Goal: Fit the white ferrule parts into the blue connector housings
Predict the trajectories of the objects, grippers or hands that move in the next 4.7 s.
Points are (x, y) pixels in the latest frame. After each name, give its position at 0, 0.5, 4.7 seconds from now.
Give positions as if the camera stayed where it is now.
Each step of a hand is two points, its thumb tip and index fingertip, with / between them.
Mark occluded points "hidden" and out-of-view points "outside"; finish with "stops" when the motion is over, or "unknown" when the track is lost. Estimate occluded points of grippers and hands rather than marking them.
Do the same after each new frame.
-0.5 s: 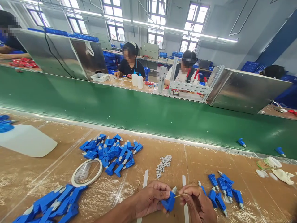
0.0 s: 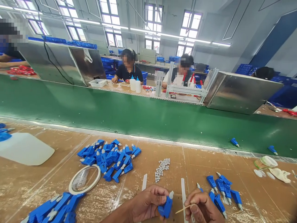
blue connector housing: (166, 206) (154, 181) hidden
left hand: (168, 198)/(167, 206) (156, 177)/(159, 178) (102, 141)/(106, 145)

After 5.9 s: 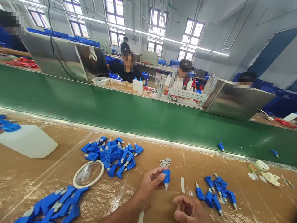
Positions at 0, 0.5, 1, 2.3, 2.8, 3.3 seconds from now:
blue connector housing: (166, 178) (166, 180) (169, 188) (169, 193) (154, 165) (156, 167)
left hand: (165, 175)/(169, 170) (166, 178)/(167, 174) (169, 187)/(171, 182) (170, 188)/(173, 185) (155, 164)/(156, 160) (157, 164)/(159, 163)
right hand: (174, 212)/(170, 205) outside (184, 207)/(178, 213) unknown

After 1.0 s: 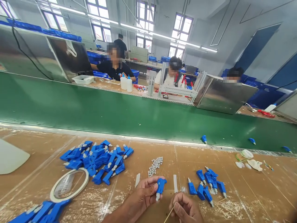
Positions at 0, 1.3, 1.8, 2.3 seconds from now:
blue connector housing: (161, 187) (161, 191) (145, 165) (147, 167)
left hand: (160, 186)/(164, 180) (161, 187)/(165, 183) (145, 164)/(148, 159) (148, 164)/(150, 162)

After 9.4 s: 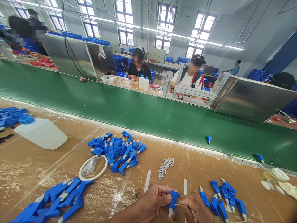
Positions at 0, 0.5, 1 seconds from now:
blue connector housing: (173, 201) (172, 200) (154, 163)
left hand: (174, 196)/(180, 198) (174, 194)/(178, 195) (155, 162)/(155, 161)

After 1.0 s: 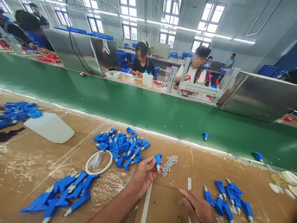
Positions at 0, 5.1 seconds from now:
left hand: (160, 160)/(160, 159) (174, 191)/(177, 181)

